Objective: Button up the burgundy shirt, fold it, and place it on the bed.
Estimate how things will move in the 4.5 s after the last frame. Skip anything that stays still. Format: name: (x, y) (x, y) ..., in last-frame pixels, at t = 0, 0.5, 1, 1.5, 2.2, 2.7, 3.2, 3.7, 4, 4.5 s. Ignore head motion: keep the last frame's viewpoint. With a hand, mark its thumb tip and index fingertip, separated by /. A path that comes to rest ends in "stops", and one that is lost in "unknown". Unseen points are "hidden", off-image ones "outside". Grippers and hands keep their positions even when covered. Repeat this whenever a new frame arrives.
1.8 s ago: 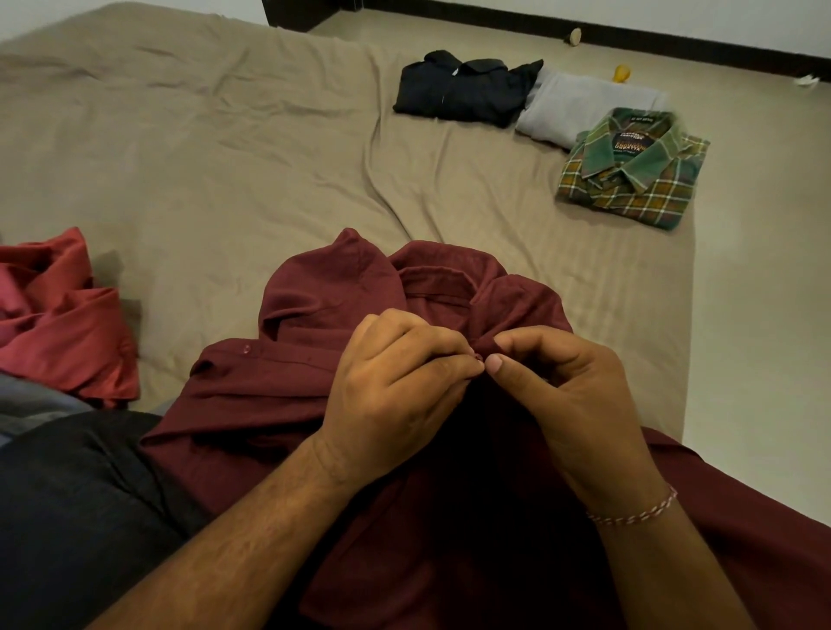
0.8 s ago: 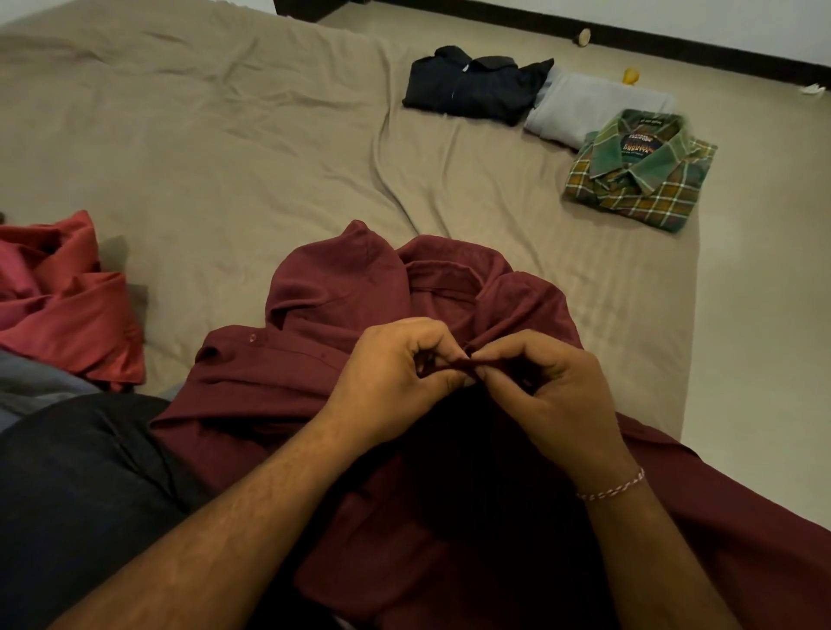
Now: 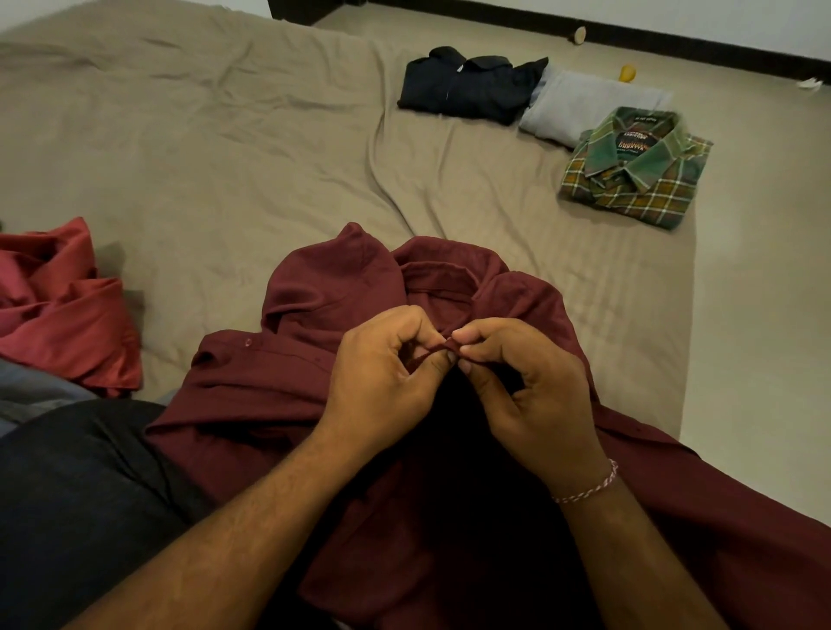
burgundy shirt: (448, 448) (453, 452) (427, 431) (405, 429) (366, 465) (374, 473) (389, 478) (389, 465) (394, 477) (378, 442)
left hand: (449, 348)/(434, 356) (452, 356)/(445, 357) (360, 337)/(365, 334) (328, 258)/(334, 246) (385, 311)/(392, 315) (407, 335)/(409, 332) (424, 356)/(423, 343) (425, 349)/(410, 349) (416, 351)/(398, 360) (302, 304)/(322, 290)
right hand: (467, 358)/(469, 354) (473, 356)/(475, 352) (506, 371)/(521, 377) (517, 350)/(503, 342) (444, 349)/(420, 322) (424, 350)/(430, 331) (440, 354)/(436, 326) (434, 355)/(424, 334) (439, 364)/(433, 353) (468, 360)/(482, 356)

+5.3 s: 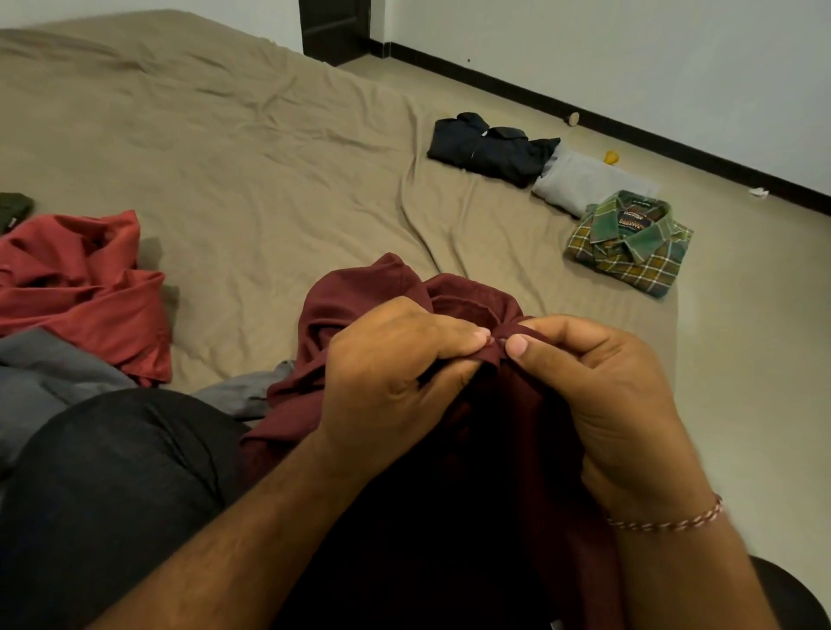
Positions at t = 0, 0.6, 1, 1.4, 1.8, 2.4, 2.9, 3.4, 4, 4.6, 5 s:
burgundy shirt: (461, 461) (463, 463) (461, 465) (454, 469) (448, 479) (448, 482) (458, 457) (455, 442) (476, 455) (475, 462) (472, 465)
left hand: (470, 338)/(466, 329) (480, 348)/(473, 350) (494, 363)/(490, 343) (481, 348)/(476, 342) (474, 353)/(467, 350) (465, 340)/(462, 342) (457, 358)/(451, 361) (367, 284)/(383, 263) (487, 362)/(485, 352) (497, 377)/(492, 373) (501, 401)/(499, 393)
right hand: (511, 347)/(503, 338) (501, 358)/(501, 340) (507, 366)/(511, 355) (503, 367)/(512, 358) (498, 371)/(505, 357) (488, 366)/(499, 364) (506, 367)/(522, 371) (554, 362)/(560, 371) (532, 368)/(527, 374) (523, 379)/(518, 369) (518, 395)/(516, 385)

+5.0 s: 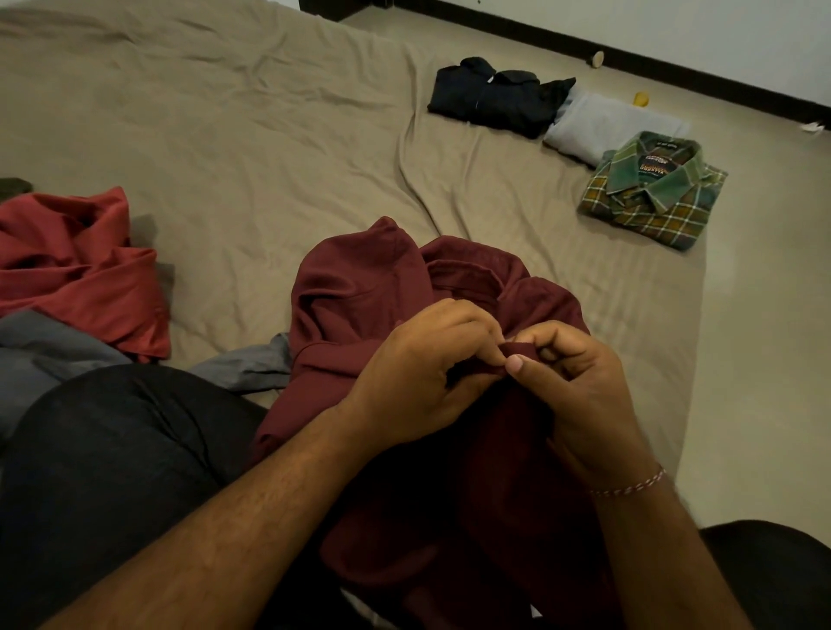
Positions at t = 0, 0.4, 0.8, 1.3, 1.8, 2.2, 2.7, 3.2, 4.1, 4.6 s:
burgundy shirt: (461, 435) (454, 436) (448, 436) (445, 421) (444, 422) (446, 427) (438, 420) (430, 417) (404, 395) (402, 369)
left hand: (494, 367)/(490, 359) (487, 368)/(480, 351) (479, 352)/(467, 344) (438, 324)/(452, 308) (396, 304)/(400, 296) (422, 334)/(464, 304) (416, 312)/(420, 313) (418, 302)/(428, 284) (325, 241)/(343, 222) (268, 183)/(266, 172)
right hand: (509, 360)/(508, 350) (501, 362)/(499, 350) (486, 360)/(499, 360) (508, 345)/(511, 341) (536, 336)/(526, 326) (474, 373)/(472, 336) (467, 371)/(476, 303) (460, 304)/(472, 251) (404, 313)/(417, 296) (562, 217)/(568, 223)

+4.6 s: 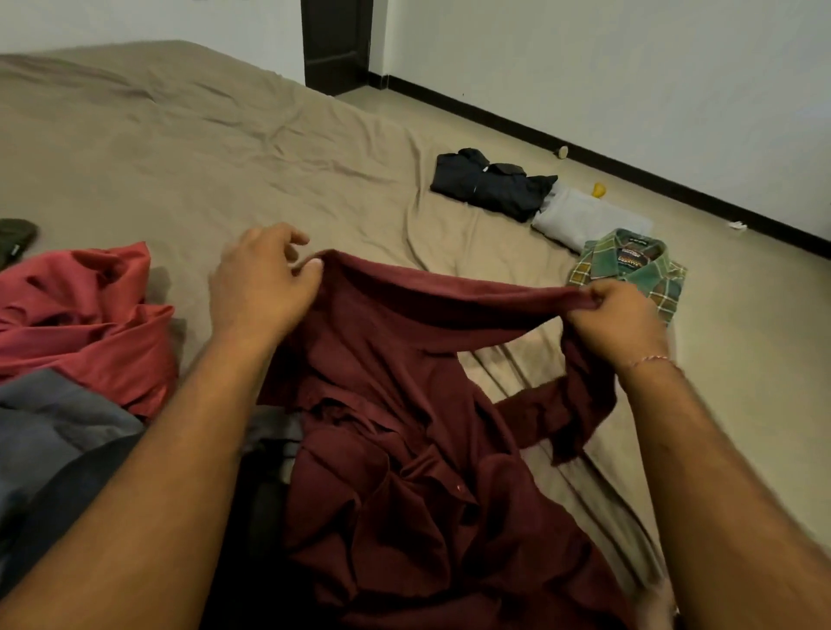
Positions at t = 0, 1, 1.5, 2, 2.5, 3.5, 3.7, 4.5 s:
burgundy shirt: (422, 442) (412, 458) (430, 419) (436, 439) (423, 410) (418, 414) (429, 396) (455, 56)
left hand: (311, 259)/(308, 247) (407, 364)/(393, 297) (219, 271)/(148, 245) (413, 339)/(418, 327) (391, 307)/(383, 307) (382, 316)/(396, 307) (380, 267)/(392, 262) outside
right hand: (568, 306)/(573, 311) (485, 373)/(472, 371) (536, 313)/(538, 333) (529, 390)/(536, 382) (577, 344)/(582, 342) (590, 416)/(582, 408) (640, 363)/(629, 365) outside

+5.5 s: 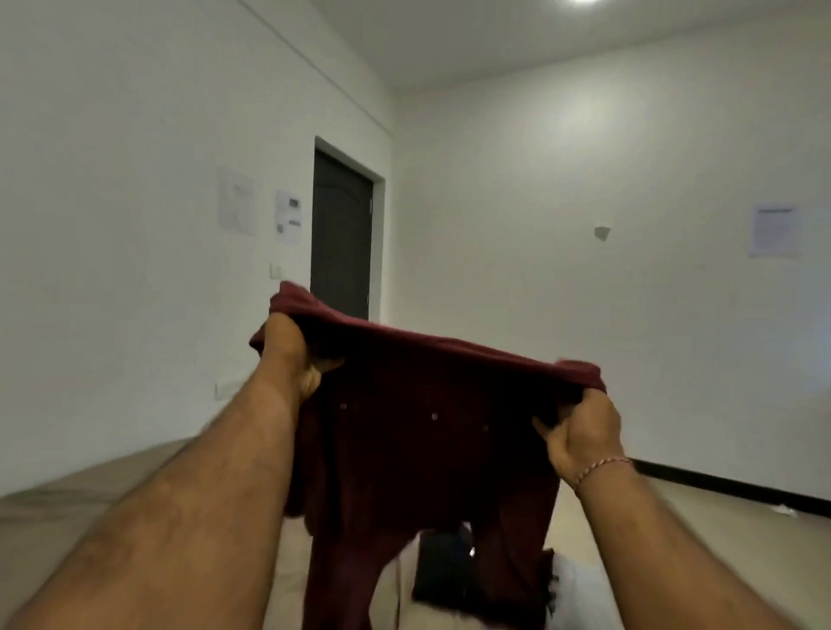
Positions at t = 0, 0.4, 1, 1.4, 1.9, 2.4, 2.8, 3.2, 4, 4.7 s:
burgundy shirt: (422, 435) (429, 457) outside outside outside outside outside outside outside outside
left hand: (302, 298)/(333, 309) (235, 343)/(272, 381) outside outside outside outside outside outside outside outside
right hand: (565, 381)/(554, 365) (635, 453)/(617, 431) unknown

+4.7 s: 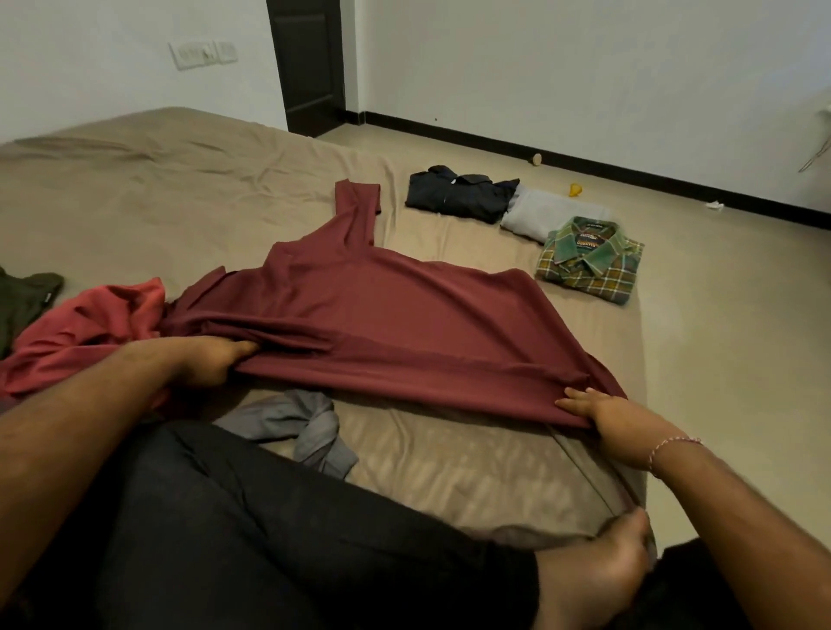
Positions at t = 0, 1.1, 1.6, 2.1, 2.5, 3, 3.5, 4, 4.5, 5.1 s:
burgundy shirt: (403, 331) (398, 346) (415, 345) (413, 366) (423, 366) (395, 366) (392, 356) (394, 371) (347, 365) (338, 361)
left hand: (218, 371)/(259, 340) (383, 270)/(399, 255) (309, 217)/(313, 219) (258, 326)/(255, 312) (403, 341)/(405, 321) (516, 384)/(507, 344) (529, 375)/(534, 336) (353, 308)/(350, 298) (212, 267)/(212, 268) (219, 263)/(217, 253)
right hand: (604, 430)/(554, 398) (483, 291)/(492, 288) (544, 279)/(547, 276) (595, 414)/(576, 394) (516, 349)/(505, 334) (606, 358)/(618, 367) (552, 321)/(546, 308) (491, 351)/(507, 329) (318, 294)/(335, 274) (319, 303)/(341, 254)

